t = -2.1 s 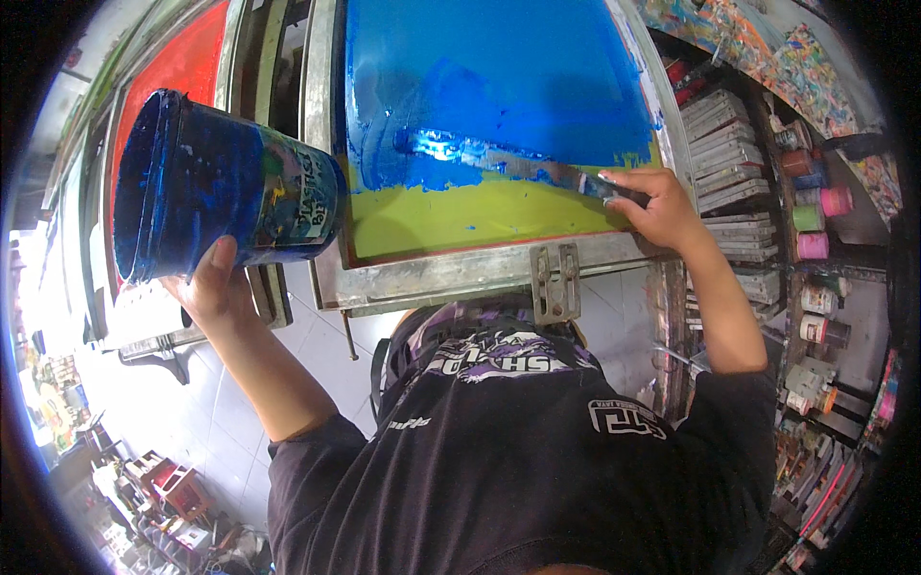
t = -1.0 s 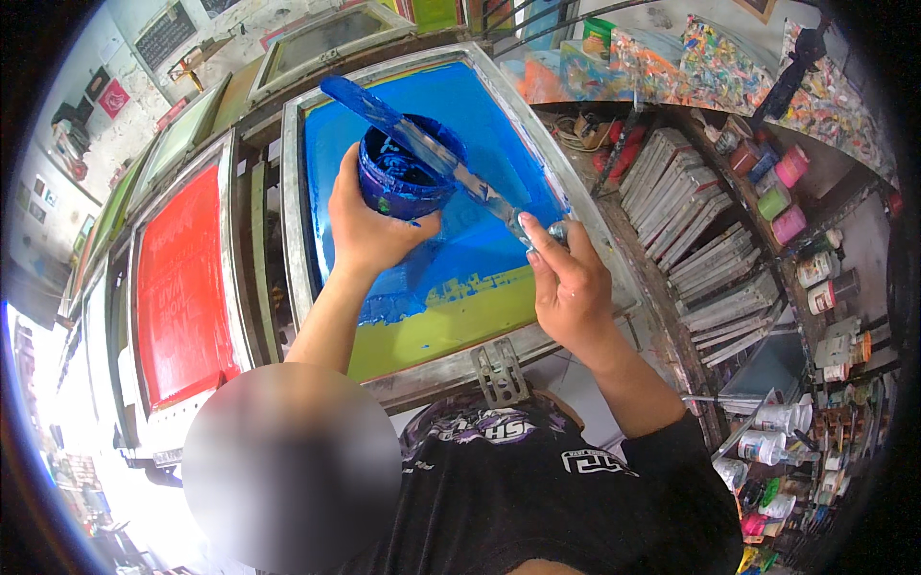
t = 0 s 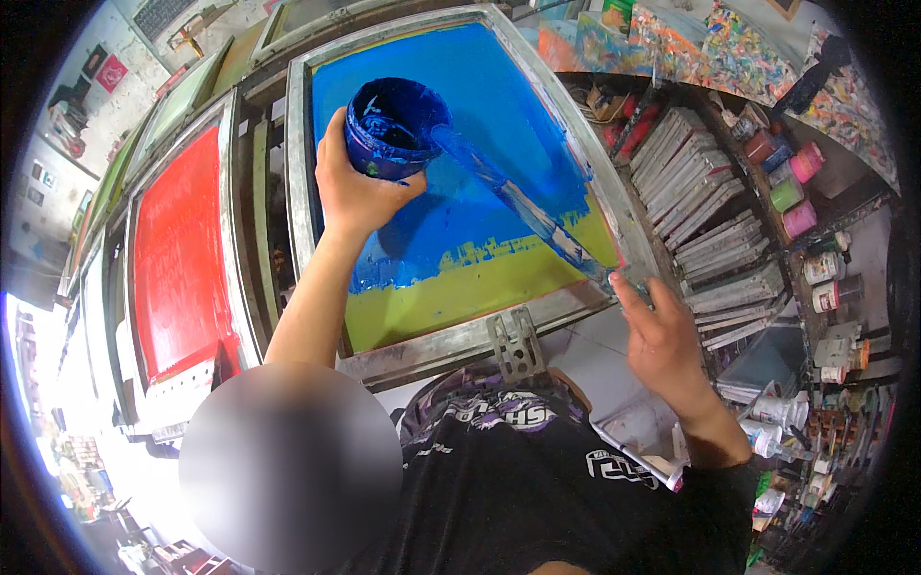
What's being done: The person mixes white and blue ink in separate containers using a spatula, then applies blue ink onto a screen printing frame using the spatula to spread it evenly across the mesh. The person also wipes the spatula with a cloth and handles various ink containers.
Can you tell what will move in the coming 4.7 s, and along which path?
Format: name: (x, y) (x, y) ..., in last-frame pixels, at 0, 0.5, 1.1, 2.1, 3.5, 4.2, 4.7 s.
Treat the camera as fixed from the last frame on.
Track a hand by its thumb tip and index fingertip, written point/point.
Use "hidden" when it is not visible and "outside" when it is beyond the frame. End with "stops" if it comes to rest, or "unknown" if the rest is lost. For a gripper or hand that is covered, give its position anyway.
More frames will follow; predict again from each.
blue ink tub: (397, 134) (410, 134) (404, 132) (463, 153) (431, 129) (468, 160) (398, 151)
long ink-covered spatula: (535, 216) (560, 222) (563, 249) (513, 153) (563, 221) (514, 129) (548, 208)
left hand: (415, 167)/(352, 106) (419, 168)/(366, 103) (426, 167)/(354, 105) (486, 191)/(424, 115) (444, 172)/(384, 93) (486, 216)/(446, 118) (424, 200)/(378, 122)
right hand: (638, 320)/(612, 276) (663, 321)/(642, 277) (657, 328)/(644, 290) (560, 237)/(542, 234) (630, 323)/(620, 301) (602, 253)/(603, 217) (630, 312)/(630, 281)

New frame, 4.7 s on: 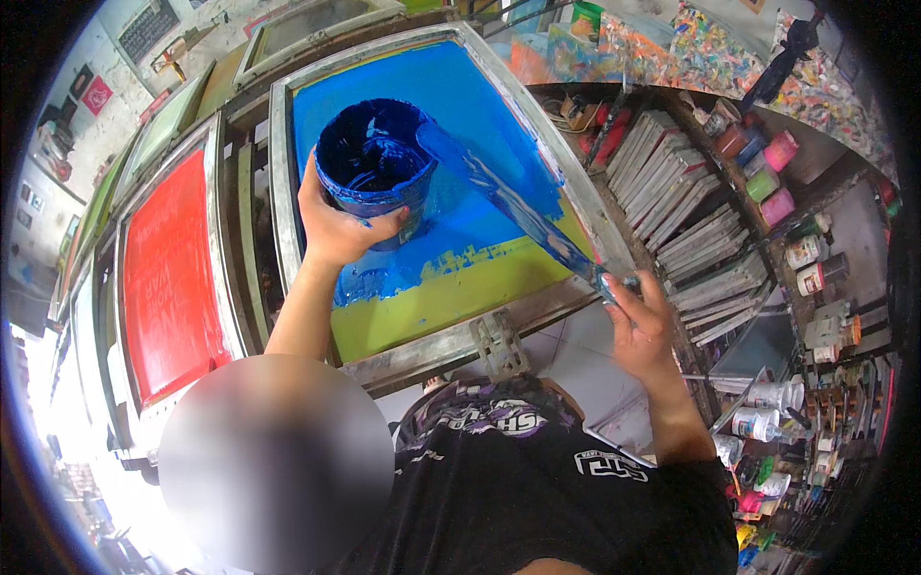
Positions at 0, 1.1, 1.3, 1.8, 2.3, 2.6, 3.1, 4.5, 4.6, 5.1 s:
blue ink tub: (377, 165) (399, 183) (396, 186) (400, 191) (412, 184) (415, 179) (423, 183) (409, 155) (411, 152) (389, 152)
long ink-covered spatula: (521, 213) (584, 191) (584, 210) (560, 250) (554, 271) (572, 199) (577, 223) (548, 211) (543, 202) (550, 247)
left hand: (403, 211)/(357, 139) (395, 219)/(401, 135) (400, 216)/(400, 139) (405, 217)/(401, 148) (431, 215)/(400, 139) (431, 213)/(406, 134) (428, 212)/(422, 141) (411, 199)/(374, 118) (415, 196)/(370, 117) (404, 190)/(347, 120)
right hand: (608, 307)/(605, 276) (727, 253)/(691, 213) (712, 269)/(677, 223) (683, 294)/(654, 267) (656, 309)/(635, 291) (701, 265)/(655, 219) (670, 272)/(631, 227) (655, 288)/(639, 265) (643, 288)/(627, 267) (639, 320)/(626, 303)

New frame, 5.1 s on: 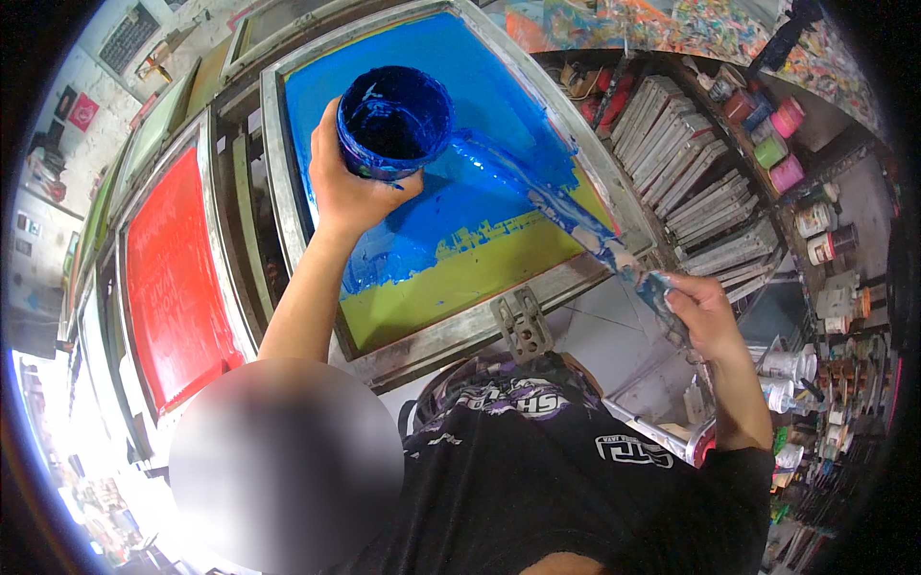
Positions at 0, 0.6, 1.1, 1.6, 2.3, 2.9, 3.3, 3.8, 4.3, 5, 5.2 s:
blue ink tub: (394, 126) (434, 124) (401, 126) (400, 127) (323, 144) (301, 165) (304, 166) (270, 182) (210, 289) (206, 340) (210, 334)
long ink-covered spatula: (568, 218) (494, 140) (513, 208) (542, 231) (629, 223) (626, 243) (617, 224) (620, 207) (493, 166) (469, 176) (469, 187)
left hand: (412, 166)/(346, 97) (456, 164)/(386, 94) (413, 166)/(351, 101) (408, 165)/(350, 97) (357, 172)/(280, 122) (309, 181)/(264, 149) (307, 184)/(264, 152) (271, 201)/(228, 171) (202, 310)/(162, 289) (198, 362)/(161, 350) (196, 355)/(158, 343)
right hand: (663, 292)/(649, 275) (586, 255)/(581, 213) (605, 314)/(593, 273) (629, 337)/(623, 297) (682, 319)/(678, 279) (676, 334)/(667, 295) (673, 310)/(658, 271) (655, 262)/(651, 222) (570, 210)/(564, 183) (539, 204)/(527, 180) (539, 213)/(526, 189)

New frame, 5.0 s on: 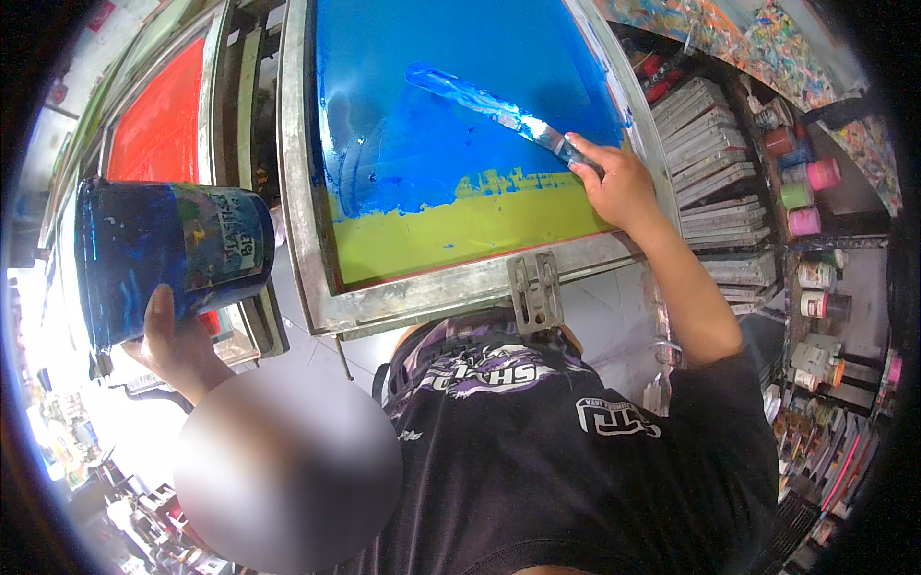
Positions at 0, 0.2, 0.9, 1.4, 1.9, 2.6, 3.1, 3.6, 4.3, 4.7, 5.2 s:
blue ink tub: (173, 256) (177, 250) (179, 242) (187, 237) (188, 243) (183, 223) (401, 56) (420, 47) (471, 52) (423, 45) (407, 35)
long ink-covered spatula: (507, 116) (504, 128) (477, 187) (480, 151) (463, 183) (482, 160) outside (567, 56) (591, 11) (557, 80) (619, 97)
left hand: (159, 284)/(123, 266) (158, 276)/(120, 259) (160, 269)/(123, 249) (164, 271)/(117, 248) (166, 272)/(122, 247) (168, 250)/(121, 230) (451, 119)/(352, 25) (457, 94)/(370, 7) (505, 106)/(417, 5) (462, 93)/(374, 10) (447, 91)/(349, 5)
right hand: (575, 166)/(569, 138) (573, 176)/(565, 147) (558, 214)/(543, 185) (567, 189)/(552, 158) (565, 200)/(541, 171) (591, 189)/(568, 164) (648, 141)/(635, 84) (677, 197)/(684, 147) (688, 191)/(698, 145) (670, 224)/(657, 180) (697, 237)/(702, 197)

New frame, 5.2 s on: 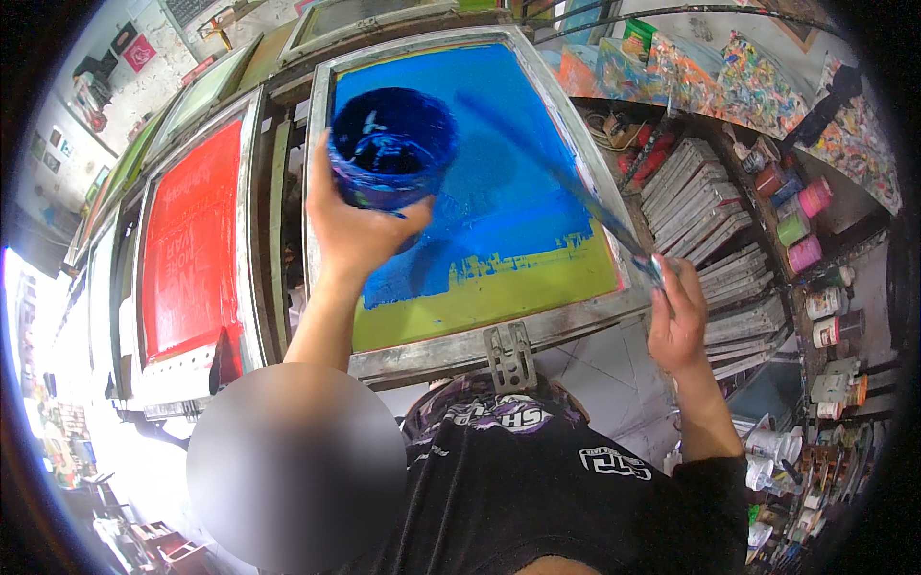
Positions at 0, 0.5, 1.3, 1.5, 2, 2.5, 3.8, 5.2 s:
blue ink tub: (391, 152) (439, 161) (246, 225) (247, 245) (248, 256) (244, 260) (231, 265) (229, 283)
long ink-covered spatula: (568, 180) (502, 153) (539, 152) (545, 90) (523, 71) (510, 75) (417, 83) (411, 125)
left hand: (422, 196)/(351, 127) (459, 210)/(390, 126) (255, 246)/(207, 209) (249, 272)/(205, 233) (247, 291)/(204, 249) (243, 293)/(202, 253) (237, 301)/(195, 260) (237, 315)/(190, 282)
right hand: (656, 290)/(651, 253) (569, 278)/(563, 236) (586, 236)/(588, 199) (567, 136)/(573, 106) (534, 108)/(540, 91) (517, 116)/(518, 110) (443, 113)/(445, 104) (474, 126)/(449, 113)

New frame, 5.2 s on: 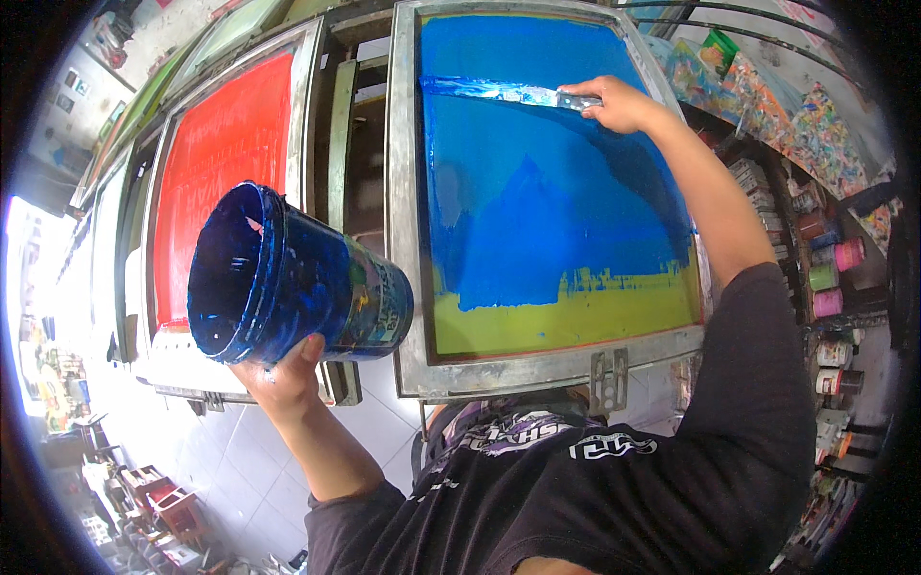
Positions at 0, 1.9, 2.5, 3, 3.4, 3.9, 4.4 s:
blue ink tub: (296, 279) (311, 307) (501, 199) (531, 176) (524, 175) (456, 190) (459, 181)
long ink-covered spatula: (511, 93) (598, 222) (692, 178) (700, 279) (746, 241) (708, 326) (707, 322)
left hand: (316, 332)/(232, 270) (306, 357)/(235, 295) (526, 263)/(443, 138) (538, 233)/(480, 110) (540, 235)/(481, 121) (468, 234)/(418, 140) (459, 226)/(421, 120)
right hand: (584, 113)/(558, 90) (678, 288)/(661, 249) (763, 308)/(772, 271) (791, 349)/(787, 332) (765, 350)/(776, 319) (713, 411)/(726, 381) (716, 393)/(725, 366)

